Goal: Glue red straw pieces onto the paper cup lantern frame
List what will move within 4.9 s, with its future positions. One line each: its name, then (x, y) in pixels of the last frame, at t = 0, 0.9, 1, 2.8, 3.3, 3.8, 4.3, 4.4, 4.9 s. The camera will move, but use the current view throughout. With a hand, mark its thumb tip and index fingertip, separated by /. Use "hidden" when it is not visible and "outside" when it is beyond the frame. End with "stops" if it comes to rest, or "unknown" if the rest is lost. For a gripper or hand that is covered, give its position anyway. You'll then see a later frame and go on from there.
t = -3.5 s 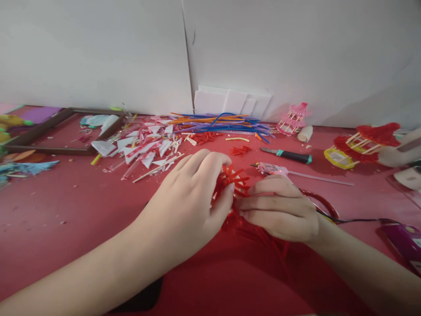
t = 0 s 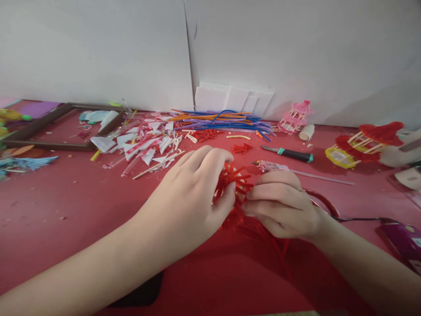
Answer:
pink hot glue gun: (274, 167) (274, 167) (274, 167) hidden (291, 205) (289, 209) (286, 214) stops
red paper cup lantern frame: (233, 193) (235, 194) (235, 194) (220, 194) stops
red straw piece: (237, 205) (239, 205) (238, 204) (230, 200) stops
left hand: (225, 180)/(230, 171) (226, 180)/(231, 170) (226, 180)/(231, 171) (208, 149)/(217, 151) (217, 181)/(226, 163) (216, 180)/(227, 167) (219, 173)/(225, 165) (217, 174)/(225, 167) (217, 173)/(225, 169)
right hand: (253, 205)/(244, 212) (252, 210)/(255, 210) (250, 206)/(253, 214) unknown

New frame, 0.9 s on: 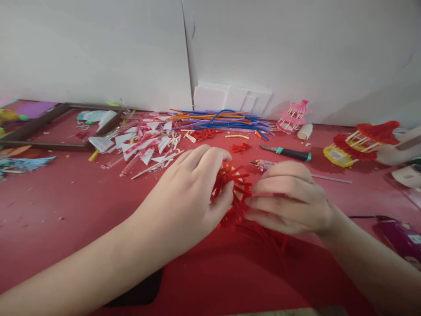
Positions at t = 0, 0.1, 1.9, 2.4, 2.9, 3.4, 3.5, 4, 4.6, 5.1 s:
pink hot glue gun: (266, 165) (266, 165) hidden (288, 203) (286, 207) (283, 212) (282, 212) (282, 213) (290, 215) (291, 212)
red paper cup lantern frame: (233, 192) (233, 192) (218, 193) stops
red straw piece: (237, 204) (236, 203) (228, 198) stops
left hand: (224, 178)/(228, 169) (224, 179)/(229, 169) (206, 148)/(215, 150) (215, 180)/(224, 162) (214, 179)/(225, 166) (217, 171)/(223, 163) (215, 173)/(223, 166) (215, 172)/(223, 168) (217, 174)/(221, 170) (217, 174)/(220, 170)

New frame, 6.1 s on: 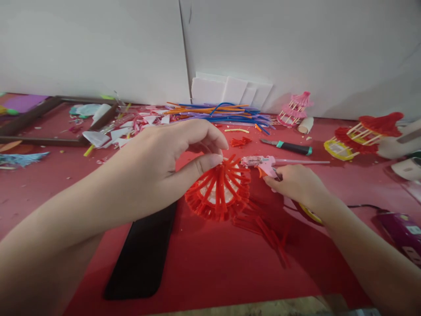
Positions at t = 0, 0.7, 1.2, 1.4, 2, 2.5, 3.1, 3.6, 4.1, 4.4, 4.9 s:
red straw piece: hidden hidden (247, 192) (246, 181) (242, 180) (241, 210) (239, 181) (235, 183) stops
left hand: (216, 155)/(221, 157) (215, 146)/(224, 150) (241, 189)/(252, 193) (224, 168)/(235, 185) (200, 154)/(212, 173) (202, 168)/(214, 195) (202, 135)/(212, 135) (215, 158)/(221, 150) (222, 169)/(227, 159) stops
right hand: (267, 178)/(280, 185) (261, 207)/(265, 212) (258, 200)/(262, 204) (246, 193)/(253, 187) (247, 188)/(253, 197) (266, 220)/(253, 234) (254, 193)/(249, 202) (249, 192)/(243, 198) (247, 193)/(243, 199) (247, 195)/(243, 198) (247, 196)/(246, 200)

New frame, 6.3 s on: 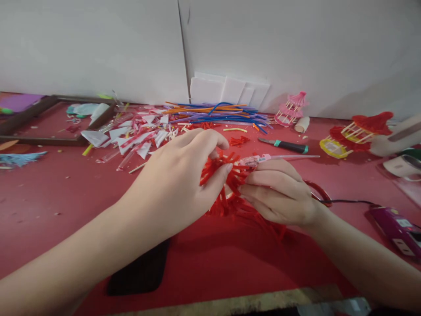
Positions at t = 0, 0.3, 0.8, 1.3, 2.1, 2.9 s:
right hand: (244, 189)/(244, 197) (244, 191)/(242, 195) (247, 197)/(241, 193) (243, 190)/(238, 190) (244, 199)/(244, 193) (278, 159)/(275, 164)

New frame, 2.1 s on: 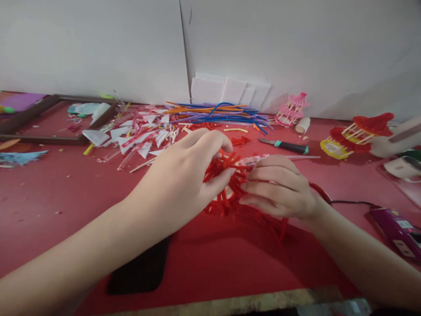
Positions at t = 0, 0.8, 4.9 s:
pink hot glue gun: (254, 162) (254, 162) (299, 203)
left hand: (225, 168)/(226, 158) (226, 158)/(227, 157) (221, 169)/(227, 155)
right hand: (244, 198)/(244, 193) (278, 159)/(276, 164) (285, 202)/(286, 201)

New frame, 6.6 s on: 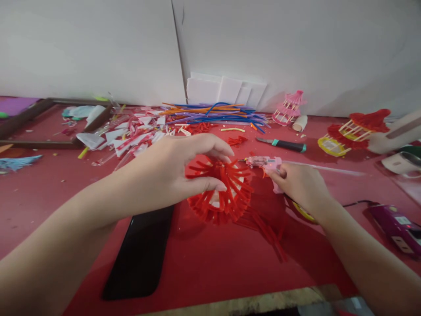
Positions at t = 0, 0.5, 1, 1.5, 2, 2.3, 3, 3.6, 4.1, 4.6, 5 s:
red paper cup lantern frame: (220, 190) (219, 191) (217, 197) (217, 197) (217, 197) (217, 197) (213, 195) (214, 199) (217, 197) (224, 197) (225, 197)
red straw piece: hidden hidden (218, 173) (208, 170) (240, 183) (253, 177) (237, 186) (236, 190) (236, 193) stops
left hand: (222, 181)/(227, 160) (207, 170)/(235, 164) (237, 174)/(245, 177) (231, 168)/(235, 181) (221, 170)/(229, 186) (192, 120)/(190, 137) (215, 180)/(236, 154) (215, 179)/(235, 151) (238, 179)/(235, 150) (233, 181)/(238, 145) (235, 181)/(239, 147)
right hand: (266, 170)/(286, 182) (260, 194)/(260, 198) (258, 177)/(254, 182) (242, 181)/(240, 185) (257, 189)/(248, 203) (274, 175)/(269, 184) (256, 204)/(249, 219) (256, 204)/(246, 215) (248, 198)/(243, 204) (245, 202)/(246, 210) (246, 199)/(248, 209)

